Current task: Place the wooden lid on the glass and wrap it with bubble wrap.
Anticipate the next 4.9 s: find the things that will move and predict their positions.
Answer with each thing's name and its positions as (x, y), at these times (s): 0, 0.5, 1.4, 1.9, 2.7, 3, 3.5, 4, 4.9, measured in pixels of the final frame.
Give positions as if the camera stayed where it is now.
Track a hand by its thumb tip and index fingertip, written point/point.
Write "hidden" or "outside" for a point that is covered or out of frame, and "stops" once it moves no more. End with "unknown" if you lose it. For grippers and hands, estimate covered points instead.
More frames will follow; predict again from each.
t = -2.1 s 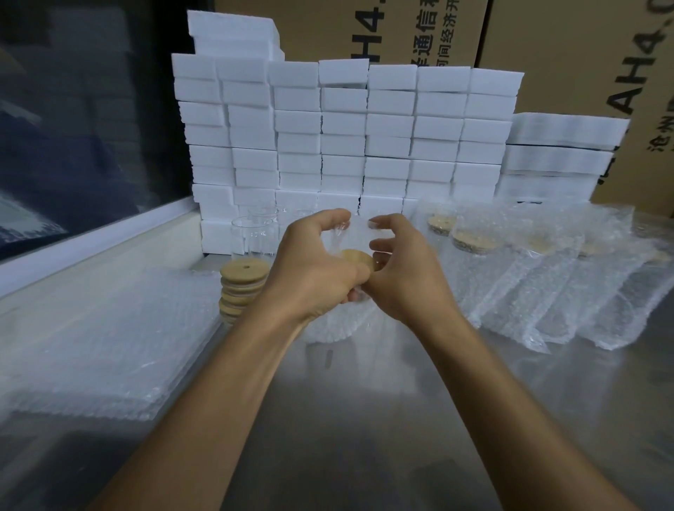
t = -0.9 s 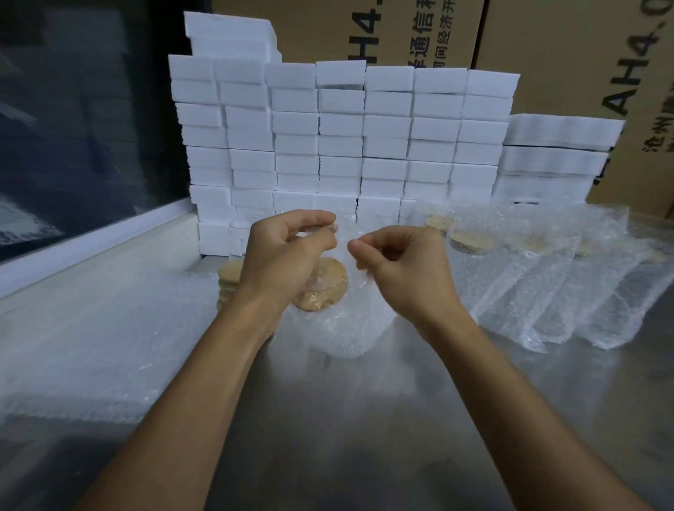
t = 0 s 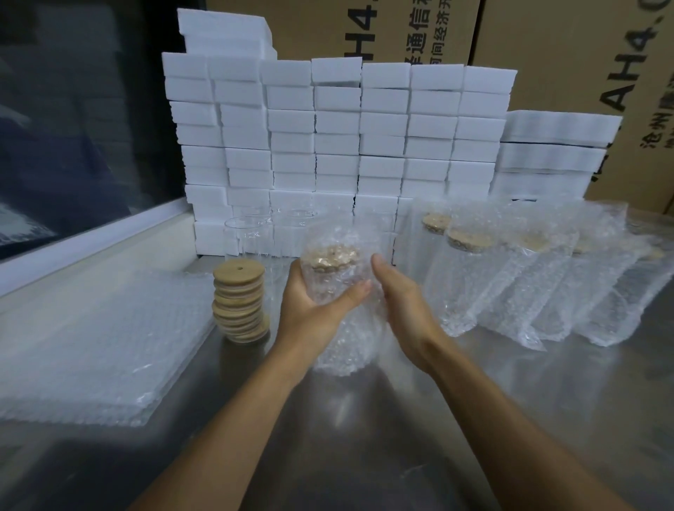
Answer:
glass with wooden lid: (339, 300) (353, 298) (542, 324) (618, 316) (641, 308) (638, 310) (628, 310) stops
bubble wrap bag: (344, 306) (354, 296) (545, 321) (622, 308) (646, 304) (647, 306) (613, 309) stops
left hand: (373, 285)/(333, 256) (336, 262)/(332, 248) (361, 334)/(365, 333) (355, 337)/(361, 334) (354, 336)/(359, 333) (355, 336)/(360, 333) (354, 335)/(359, 336) (337, 329)/(343, 334) (275, 295)/(206, 273)
right hand: (372, 255)/(350, 259) (325, 332)/(356, 279) (506, 349)/(561, 325) (582, 336)/(662, 333) (602, 331)/outside (603, 331)/outside (571, 345)/(619, 348) (465, 334)/(467, 335) (298, 298)/(307, 302)

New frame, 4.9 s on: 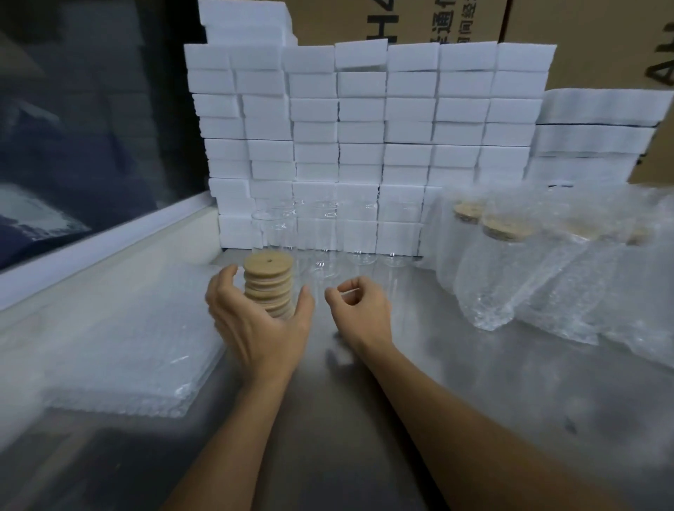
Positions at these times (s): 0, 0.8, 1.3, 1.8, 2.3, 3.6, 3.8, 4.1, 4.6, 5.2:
clear glass: (275, 236) (269, 239) (312, 257) (352, 290) (366, 303) (368, 293) (360, 292) (359, 297) (371, 296) (384, 311)
round wooden lid: (268, 262) (268, 262) (268, 262) (268, 262) (269, 261) (393, 229) (393, 227) (378, 226) (390, 234) (406, 245)
left hand: (306, 287)/(238, 265) (294, 290)/(244, 280) (295, 288)/(250, 281) (299, 282)/(249, 266) (287, 265)/(260, 252) (399, 297)/(348, 252) (395, 295)/(344, 240) (395, 289)/(351, 249) (408, 319)/(377, 252) (421, 310)/(380, 262)
right hand: (328, 291)/(337, 295) (280, 277)/(290, 253) (293, 286)/(319, 259) (335, 321)/(364, 285) (376, 293)/(380, 274) (395, 237)/(382, 213) (398, 235)/(380, 208) (381, 231)/(370, 210) (391, 228)/(379, 238) (366, 236)/(382, 221)

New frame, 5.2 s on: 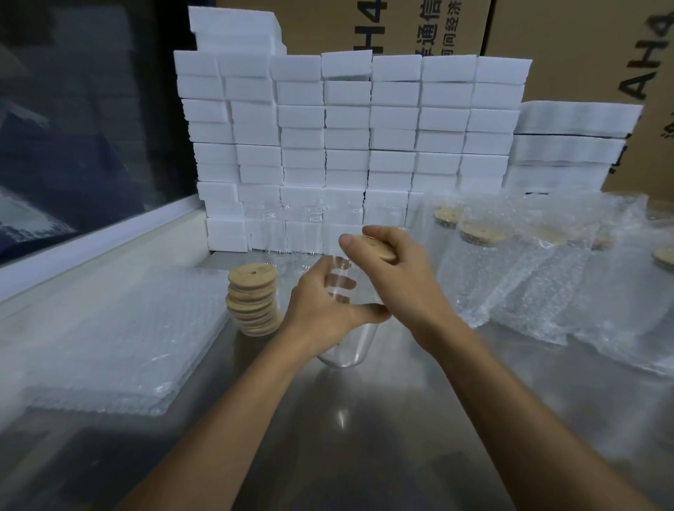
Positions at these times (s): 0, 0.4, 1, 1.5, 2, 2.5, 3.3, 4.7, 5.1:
clear glass: (355, 311) (359, 310) (367, 309) (370, 304) (373, 306) (373, 306) (373, 306) (374, 303) (382, 282)
round wooden lid: (376, 249) (363, 257) (374, 255) (374, 250) (381, 249) (381, 249) (381, 249) (380, 249) (394, 227)
bubble wrap bag: (132, 337) (132, 337) (110, 343) (119, 336) (308, 266) (341, 293) (344, 299) (322, 293) (328, 300)
left hand: (393, 311)/(357, 265) (387, 320)/(362, 277) (180, 285)/(184, 281) (186, 300)/(182, 312) (316, 227)/(316, 231) (351, 254)/(347, 253) (324, 221)/(331, 210) (288, 263)/(300, 245) (287, 267)/(299, 247)
right hand: (342, 240)/(360, 226) (328, 275)/(368, 226) (337, 275)/(377, 233) (337, 281)/(382, 232) (388, 183)/(382, 198) (357, 240)/(363, 241) (334, 247)/(375, 257) (344, 287)/(389, 240) (354, 282)/(386, 256)

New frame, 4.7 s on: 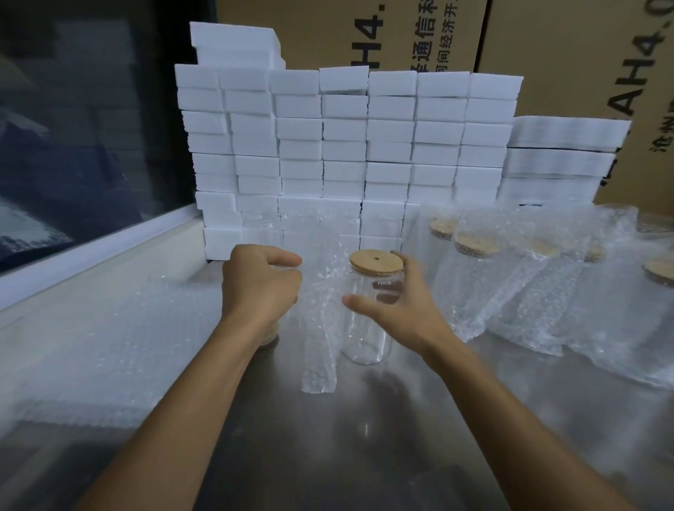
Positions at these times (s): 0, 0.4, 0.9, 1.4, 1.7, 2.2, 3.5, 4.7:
clear glass: (371, 314) (379, 294) (342, 220) (345, 237) (384, 238) (363, 251) (352, 297) (332, 315)
round wooden lid: (376, 261) (390, 240) (417, 171) (400, 193) (433, 194) (392, 191) (364, 256) (331, 268)
bubble wrap bag: (319, 306) (325, 313) (330, 323) (336, 333) (340, 339) (351, 341) (342, 318) (330, 322)
left hand: (286, 275)/(298, 256) (285, 279)/(297, 258) (328, 300)/(327, 242) (331, 309)/(340, 273) (344, 314)/(345, 249) (338, 320)/(336, 259) (343, 315)/(333, 266) (307, 246)/(305, 200)
right hand: (341, 299)/(385, 252) (351, 293)/(382, 267) (348, 180)/(335, 220) (351, 197)/(326, 236) (381, 206)/(363, 231) (336, 251)/(360, 227) (359, 238)/(342, 263) (357, 238)/(362, 224)

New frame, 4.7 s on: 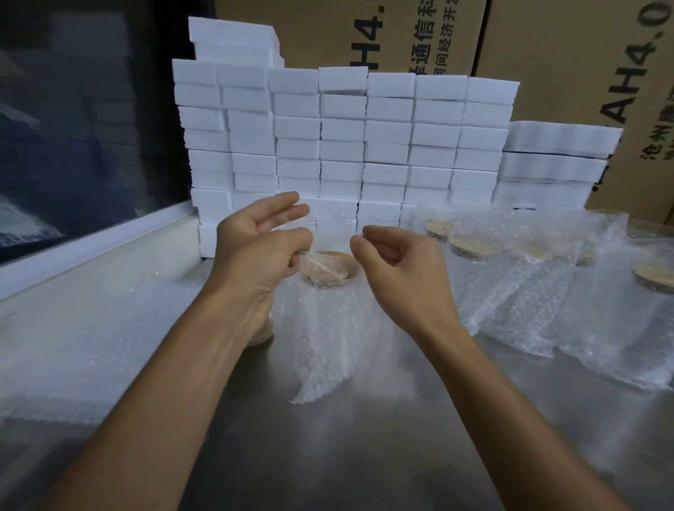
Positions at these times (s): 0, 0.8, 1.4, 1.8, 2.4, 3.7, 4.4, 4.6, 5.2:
clear glass: (329, 314) (315, 319) (330, 321) (351, 322) (344, 307) (370, 257) (387, 255) (391, 257) (384, 247)
round wooden lid: (330, 268) (302, 266) (313, 267) (337, 274) (338, 257) (374, 221) (393, 221) (398, 223) (388, 215)
bubble wrap bag: (326, 321) (322, 325) (340, 329) (360, 324) (351, 300) (369, 254) (385, 252) (388, 253) (384, 245)
left hand: (305, 245)/(303, 199) (342, 247)/(312, 247) (345, 266)/(342, 263) (360, 256)/(340, 244) (364, 331)/(318, 301) (333, 319)/(332, 324) stops
right hand: (355, 238)/(360, 224) (333, 268)/(334, 271) (325, 285)/(323, 262) (320, 365)/(336, 301) (329, 366)/(358, 307) (352, 271)/(386, 261) (362, 265)/(398, 256) (365, 263)/(407, 261) (370, 260)/(409, 255)

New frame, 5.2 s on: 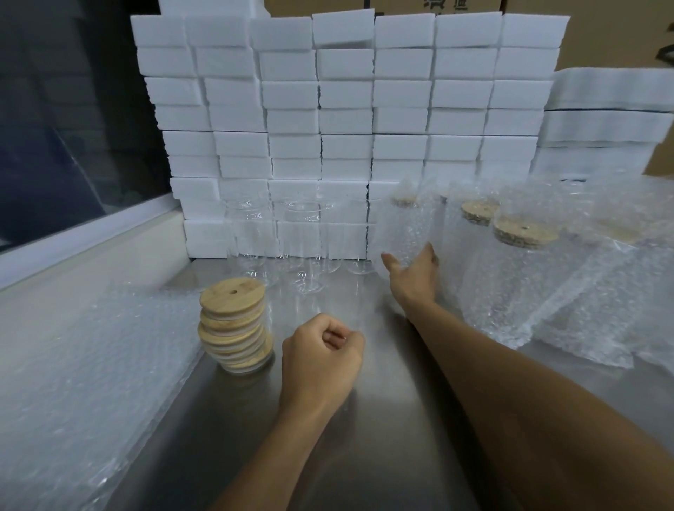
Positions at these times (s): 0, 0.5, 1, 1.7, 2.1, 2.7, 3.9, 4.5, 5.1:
clear glass: (357, 238) (357, 238) (357, 238) (351, 240) (359, 256) (376, 303) (353, 325) (355, 326) (367, 305)
round wooden lid: (233, 295) (233, 295) (233, 295) (233, 295) (233, 295) (233, 295) (273, 255) (432, 233) (460, 235)
left hand: (355, 335)/(353, 339) (356, 335)/(352, 342) (358, 336)/(354, 344) (358, 335)/(354, 344) (356, 337)/(355, 343) (355, 333)/(342, 301) (294, 265)/(268, 239) (445, 290)/(349, 192) (443, 341)/(400, 254)
right hand: (385, 252)/(431, 244) (395, 250)/(415, 250) (344, 266)/(369, 256) (335, 263)/(371, 250) (336, 289)/(374, 268) (366, 337)/(392, 316) (407, 248)/(407, 258) (456, 217)/(444, 194) (429, 236)/(439, 185)

